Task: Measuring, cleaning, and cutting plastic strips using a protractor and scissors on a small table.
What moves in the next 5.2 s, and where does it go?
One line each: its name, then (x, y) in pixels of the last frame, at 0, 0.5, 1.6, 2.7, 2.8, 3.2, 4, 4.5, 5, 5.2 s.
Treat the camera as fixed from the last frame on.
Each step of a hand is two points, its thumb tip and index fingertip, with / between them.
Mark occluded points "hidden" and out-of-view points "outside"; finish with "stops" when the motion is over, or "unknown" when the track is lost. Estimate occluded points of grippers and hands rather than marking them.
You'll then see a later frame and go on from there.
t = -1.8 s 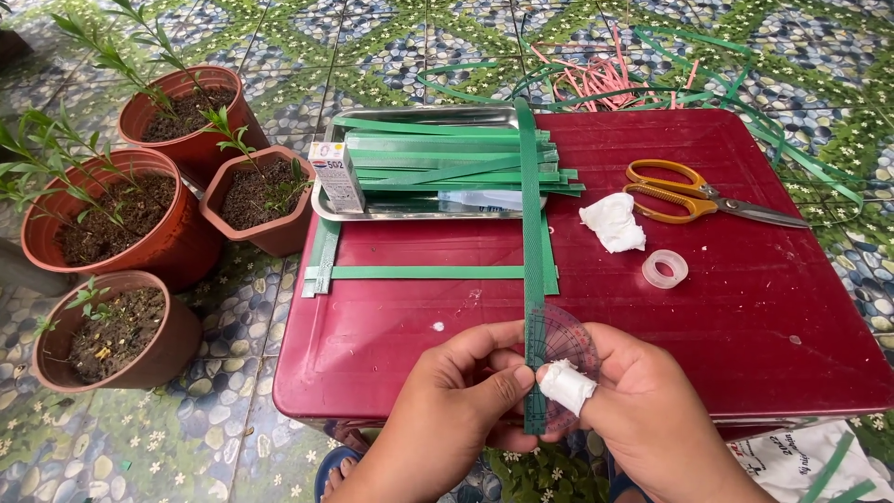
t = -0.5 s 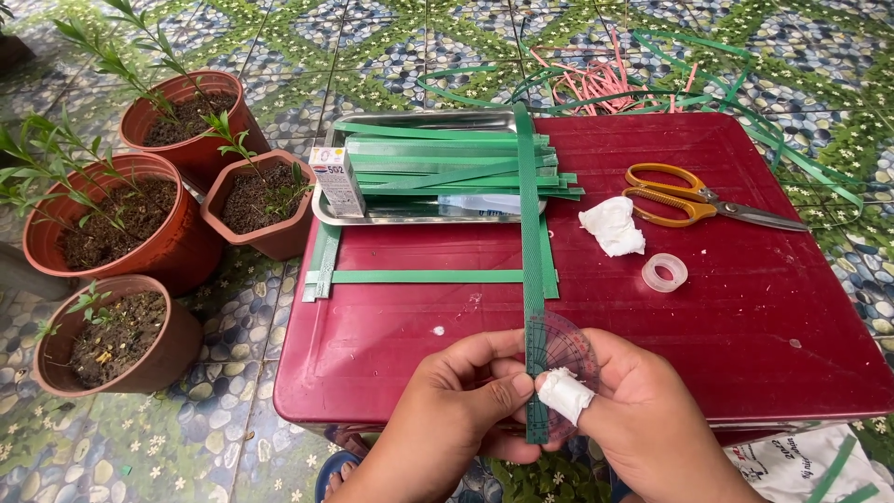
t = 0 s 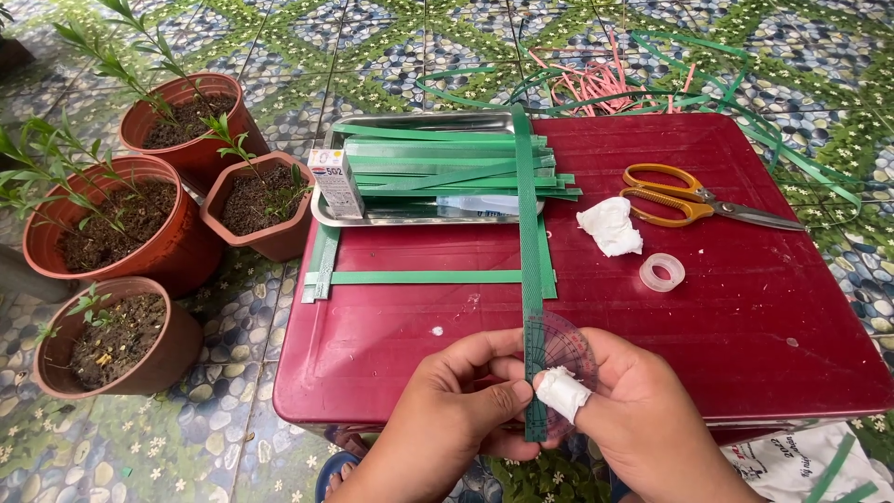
clear plastic protractor: (560, 373) (559, 372) (557, 372) (561, 377) (561, 377) (561, 379) (561, 379) (562, 379) (559, 389) (553, 391)
left hand: (535, 384)/(544, 340) (535, 382)/(544, 342) (535, 393)/(536, 320) (538, 394)/(541, 328) (538, 395)/(538, 328) (540, 396)/(540, 329) (540, 394)/(539, 329) (537, 396)/(540, 330) (520, 367)/(533, 356) (511, 355)/(534, 344)
right hand: (534, 380)/(523, 364) (535, 378)/(526, 372) (533, 381)/(521, 367) (538, 377)/(523, 368) (539, 377)/(523, 364) (538, 378)/(526, 366) (539, 378)/(524, 364) (540, 378)/(528, 367) (534, 386)/(529, 387) (531, 388)/(522, 389)

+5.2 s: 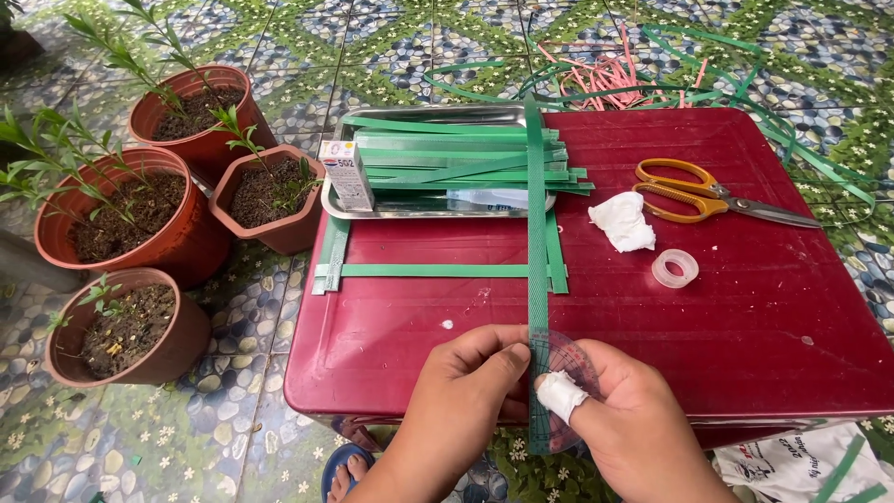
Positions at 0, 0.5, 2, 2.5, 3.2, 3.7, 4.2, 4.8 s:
long green plastic strip: (538, 249) (538, 246) (532, 250) (525, 251) (520, 251) (528, 255) (521, 254) (605, 214)
clear plastic protractor: (564, 387) (567, 384) (564, 389) (562, 397) (560, 399) (552, 407) (558, 406) (596, 350)
left hand: (522, 351)/(546, 340) (537, 359)/(552, 338) (528, 354)/(549, 339) (518, 355)/(553, 331) (517, 353)/(552, 337) (511, 356)/(546, 343) (508, 356)/(539, 351) (540, 398)/(554, 418)
right hand: (541, 384)/(533, 385) (548, 385)/(539, 381) (546, 390)/(545, 396) (545, 402)/(531, 398) (547, 408)/(534, 404) (545, 403)/(531, 386) (553, 392)/(546, 384) (577, 346)/(565, 328)

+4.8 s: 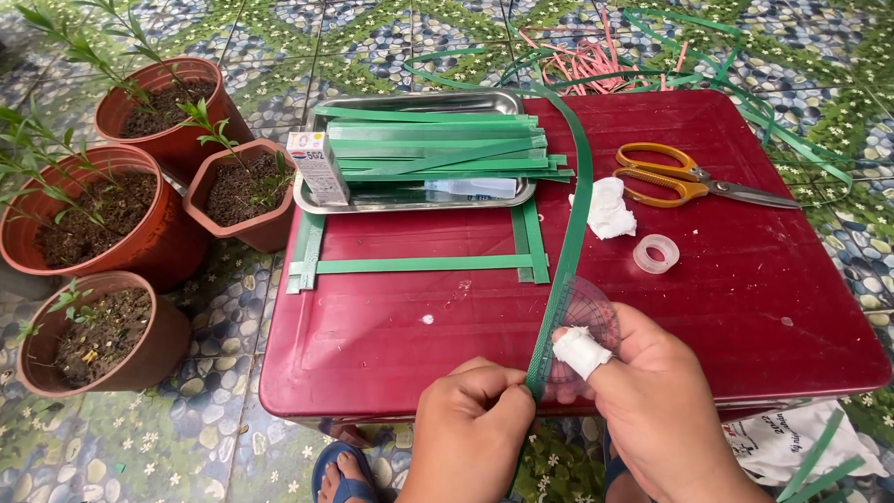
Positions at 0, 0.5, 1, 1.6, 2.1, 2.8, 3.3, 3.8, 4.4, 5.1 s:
long green plastic strip: (583, 200) (586, 204) (586, 203) (586, 206) (583, 204) (581, 206) (582, 208) (568, 213) (520, 215) (514, 216)
clear plastic protractor: (577, 340) (578, 344) (576, 343) (576, 345) (574, 345) (573, 348) (574, 349) (569, 356) (537, 389) (538, 394)
left hand: (522, 390)/(537, 409) (530, 400)/(544, 407) (529, 400)/(543, 407) (531, 401)/(546, 406) (534, 402)/(550, 407) (535, 404)/(549, 414) (535, 404)/(547, 415) (514, 364)/(532, 366) (502, 349)/(537, 334) (505, 344)/(539, 331)
right hand: (558, 335)/(545, 317) (558, 341)/(546, 322) (558, 344)/(549, 325) (555, 346)/(548, 317) (554, 349)/(547, 320) (554, 348)/(543, 320) (555, 349)/(542, 312) (547, 356)/(541, 341) (518, 405)/(506, 381) (520, 401)/(507, 381)

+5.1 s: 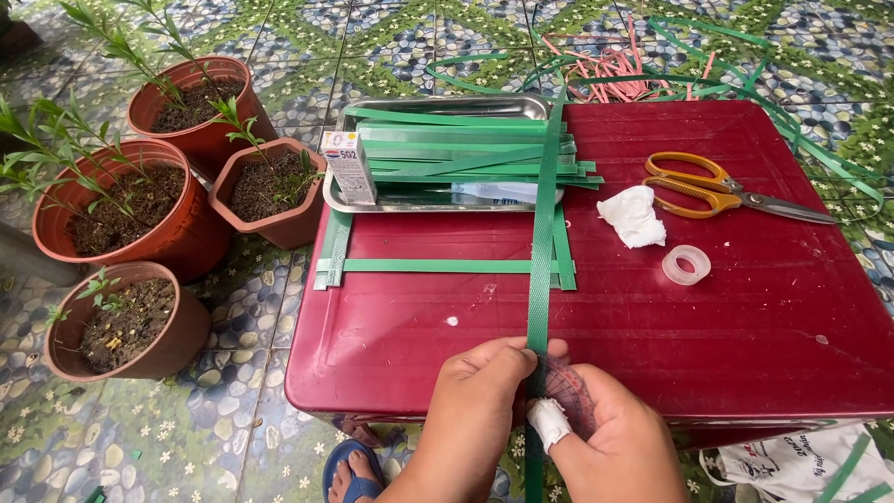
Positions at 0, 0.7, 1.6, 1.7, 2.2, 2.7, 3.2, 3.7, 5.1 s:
long green plastic strip: (545, 221) (544, 222) (543, 223) (562, 223) (627, 193) stops
clear plastic protractor: (563, 401) (562, 404) (591, 376) (598, 359) (606, 339) (606, 341) (606, 341) (610, 344) (602, 349)
left hand: (534, 349)/(568, 338) (529, 357)/(564, 355) (510, 354)/(545, 363) (513, 362)/(548, 371) (537, 384)/(563, 410) (540, 389)/(569, 408) stops
right hand: (545, 407)/(532, 387) (548, 395)/(539, 371) (567, 364)/(568, 343) (578, 356)/(579, 335) (588, 346)/(585, 323) (582, 347)/(583, 326) (580, 347)/(586, 330) (584, 346)/(587, 322) (604, 331)/(598, 302)

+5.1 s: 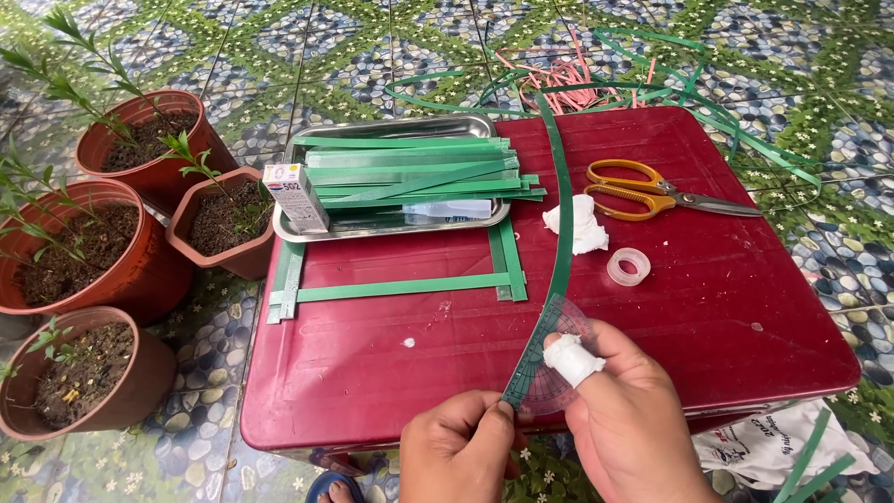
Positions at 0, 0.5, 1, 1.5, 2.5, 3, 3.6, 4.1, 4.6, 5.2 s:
long green plastic strip: (566, 207) (570, 207) (567, 211) (566, 211) (572, 212) (575, 213) (542, 229) (522, 228) (510, 230) (491, 231)
clear plastic protractor: (552, 358) (552, 361) (551, 365) (549, 369) (555, 376) (551, 382) (546, 425) (532, 446) (526, 450) (518, 440)
left hand: (502, 403)/(529, 416) (505, 408)/(533, 421) (513, 412)/(540, 421) (524, 418)/(548, 426) (531, 424)/(554, 429) (531, 430)/(553, 432) (492, 372)/(512, 364) (507, 371)/(525, 384) (502, 378)/(518, 386) (486, 381)/(476, 407)
right hand: (552, 340)/(545, 311) (553, 337)/(549, 313) (549, 330)/(548, 309) (555, 332)/(554, 310) (556, 330)/(556, 309) (553, 337)/(555, 318) (532, 379)/(525, 361) (514, 392)/(504, 368) (514, 405)/(504, 359) (505, 410)/(503, 356)

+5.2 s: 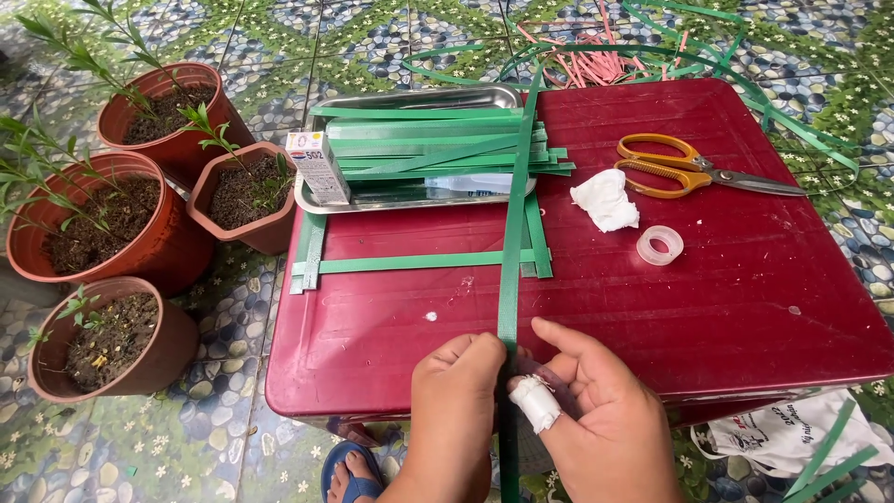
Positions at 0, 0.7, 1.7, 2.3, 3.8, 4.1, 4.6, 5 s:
long green plastic strip: (517, 203) (525, 205) (533, 208) (534, 210) (532, 209) (532, 208) (525, 207) (535, 193)
clear plastic protractor: (538, 415) (551, 395) (542, 408) (541, 410) (538, 411) (537, 411) (539, 408) (578, 373)
left hand: (507, 356)/(497, 381) (496, 366)/(497, 384) (505, 363)/(515, 389) (509, 367)/(516, 390) (511, 369)/(517, 386) (509, 363)/(510, 388) (494, 350)/(501, 378) (483, 351)/(517, 365)
right hand: (526, 386)/(525, 331) (537, 370)/(527, 335) (532, 376)/(527, 348) (532, 375)/(526, 347) (531, 379)/(526, 350) (531, 381)/(526, 352) (531, 379)/(529, 348) (579, 337)/(580, 307)

